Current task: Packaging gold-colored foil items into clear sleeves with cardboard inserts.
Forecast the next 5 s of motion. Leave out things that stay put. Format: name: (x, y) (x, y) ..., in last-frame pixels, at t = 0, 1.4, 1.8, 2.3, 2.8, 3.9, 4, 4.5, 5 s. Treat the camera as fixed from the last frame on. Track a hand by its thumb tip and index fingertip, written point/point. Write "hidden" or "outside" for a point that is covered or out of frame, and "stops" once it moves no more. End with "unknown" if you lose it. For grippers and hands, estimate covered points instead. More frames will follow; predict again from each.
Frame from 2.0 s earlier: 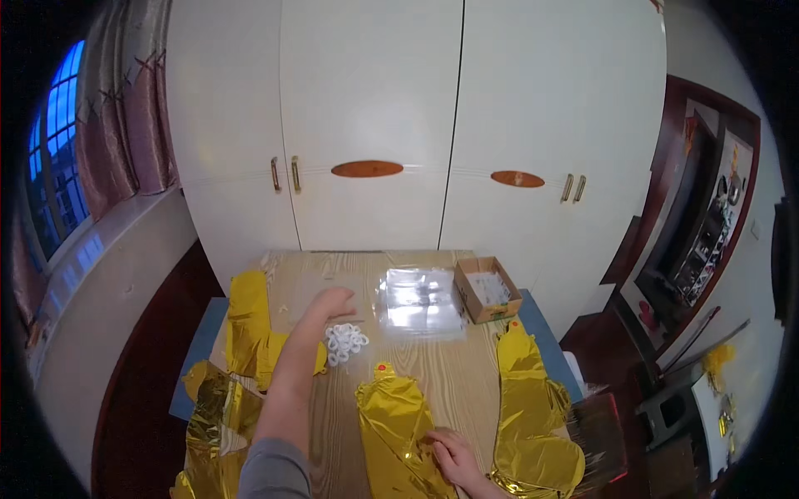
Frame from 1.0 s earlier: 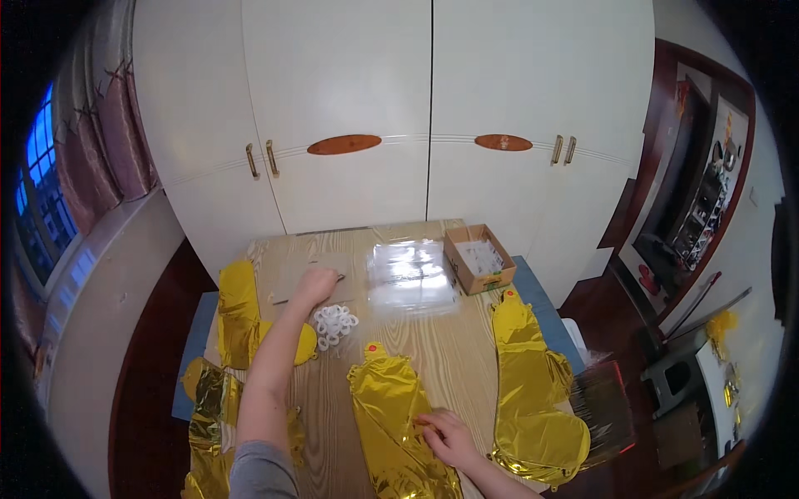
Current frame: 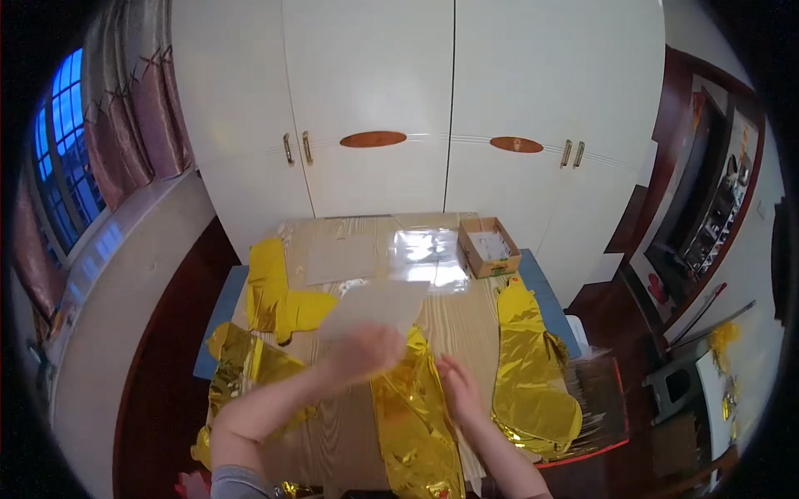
cardboard insert sheet: (375, 309) (402, 387) (401, 387) (402, 389) stops
gold foil balloon with red valves: (413, 418) (413, 418) (413, 418) (413, 418) (413, 418) (413, 418) (413, 418) (413, 418) (419, 443)
left hand: (385, 337)/(379, 344) (392, 411)/(398, 394) (394, 412)/(403, 402) (396, 419)/(405, 404) stops
right hand: (442, 374)/(442, 358) (439, 391)/(439, 376) (424, 405)/(426, 380) (424, 406)/(429, 382) (424, 406)/(429, 381) (425, 407)/(429, 382) (425, 407)/(429, 382) (462, 491)/(437, 447) (448, 447)/(441, 440)

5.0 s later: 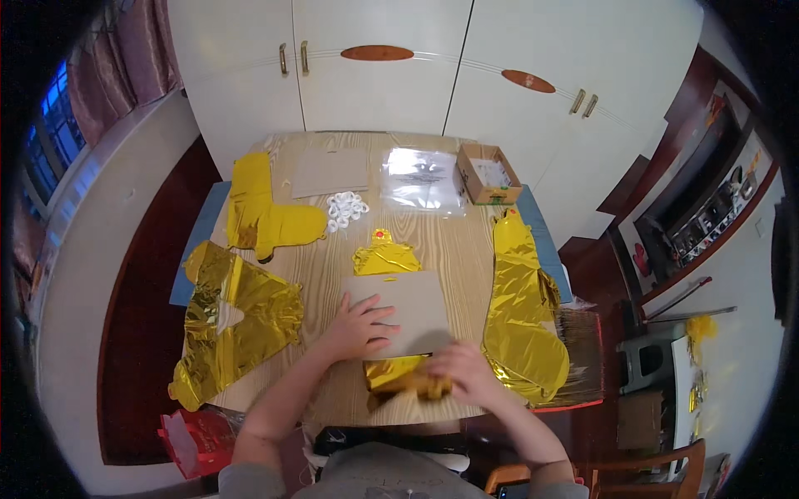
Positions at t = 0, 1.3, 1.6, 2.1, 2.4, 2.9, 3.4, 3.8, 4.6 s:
cardboard insert sheet: (398, 313) (389, 371) stops
gold foil balloon with red valves: (404, 373) (391, 368) stops
left hand: (384, 345)/(394, 331) (357, 407)/(367, 388) (373, 429)/(363, 404) (366, 417)/(352, 410) (360, 413)/(351, 409) (418, 448)/(421, 424) (417, 450)/(416, 409) stops
right hand: (440, 380)/(433, 372) (413, 429)/(431, 365) (413, 431)/(428, 369) (413, 425)/(428, 369) (416, 415)/(428, 366) (421, 398)/(428, 358) (420, 399)/(426, 359) (422, 424)/(427, 362) (411, 351)/(414, 310)

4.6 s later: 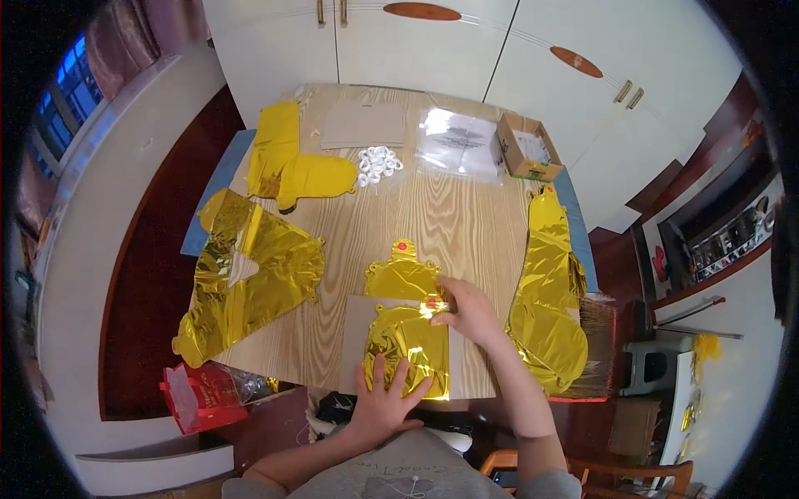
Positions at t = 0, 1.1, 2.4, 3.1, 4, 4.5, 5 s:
cardboard insert sheet: (406, 346) (497, 280) stops
right hand: (432, 321)/(440, 278) (551, 275)/(553, 268) (437, 322)/(443, 301) (436, 359)/(443, 336) (434, 384)/(433, 351) (436, 347)/(446, 299) (426, 323)/(426, 285)

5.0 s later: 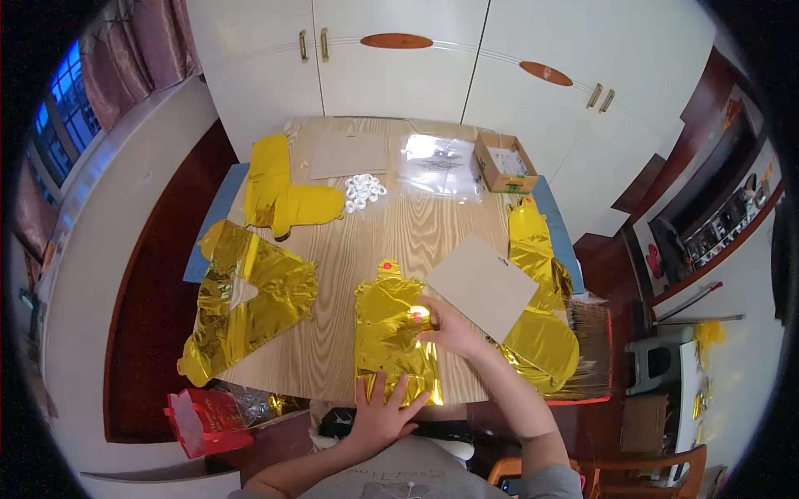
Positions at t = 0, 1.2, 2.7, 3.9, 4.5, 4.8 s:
gold foil balloon with red valves: (395, 338) (394, 337) (395, 335) (397, 319) stops
left hand: (413, 426)/(428, 395) (413, 426)/(428, 395) (414, 428)/(422, 397) (419, 431)/(409, 381) stops
right hand: (418, 335)/(415, 300) (423, 341)/(420, 326) (431, 409)/(428, 395) (431, 389)/(426, 375) (432, 374)/(428, 341) (428, 379)/(429, 333)

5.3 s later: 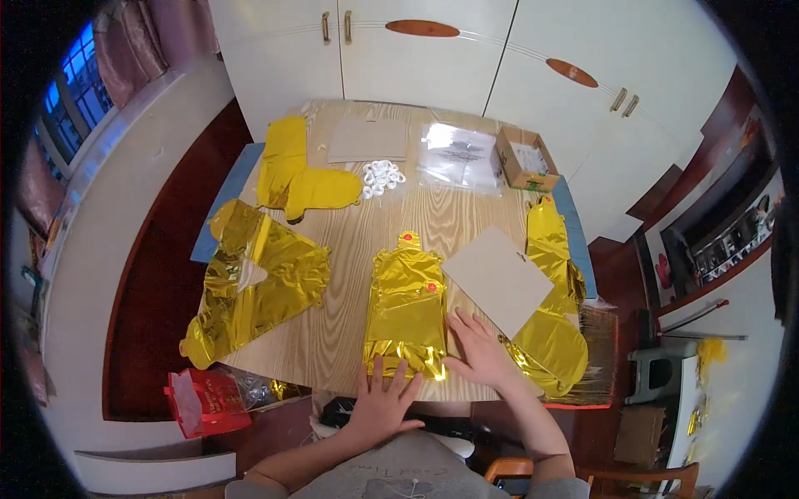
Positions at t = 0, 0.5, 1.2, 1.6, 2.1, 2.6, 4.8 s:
left hand: (421, 425)/(419, 377) (421, 426)/(417, 378) (421, 428)/(417, 378) (421, 428)/(420, 377) (419, 428)/(419, 377) (412, 419)/(392, 370) (429, 436)/(441, 392)
right hand: (442, 367)/(454, 315) (439, 362)/(450, 312) (438, 359)/(450, 312) (425, 378)/(442, 321) (436, 375)/(449, 322) (439, 373)/(450, 321) (436, 331)/(444, 301)

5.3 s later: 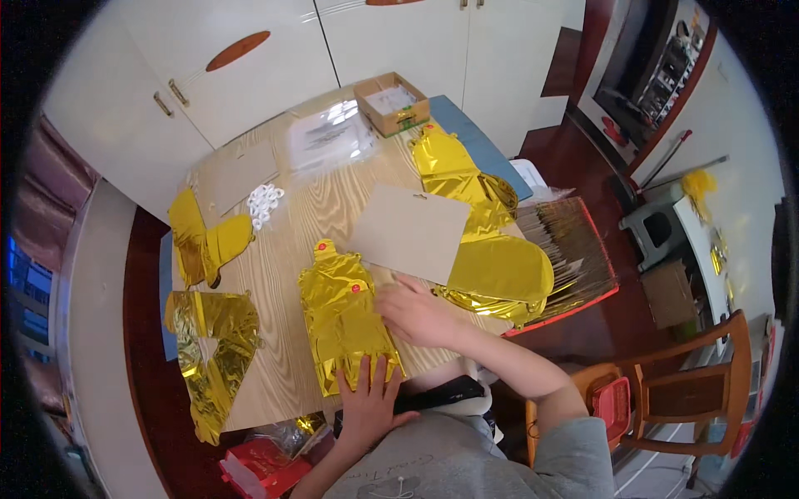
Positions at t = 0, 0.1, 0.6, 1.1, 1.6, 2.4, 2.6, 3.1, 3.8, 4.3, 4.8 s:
left hand: (417, 416)/(394, 369) (416, 416)/(394, 370) (409, 419)/(386, 369) (409, 419)/(378, 370) unknown
right hand: (386, 328)/(373, 308) (407, 342)/(389, 331) (415, 352)/(395, 348) (414, 375)/(399, 365) (421, 381)/(401, 371) (419, 379)/(400, 362) (422, 378)/(402, 360) (418, 373)/(399, 351) (394, 321)/(382, 306) (383, 275)/(367, 248) (393, 270)/(378, 238)

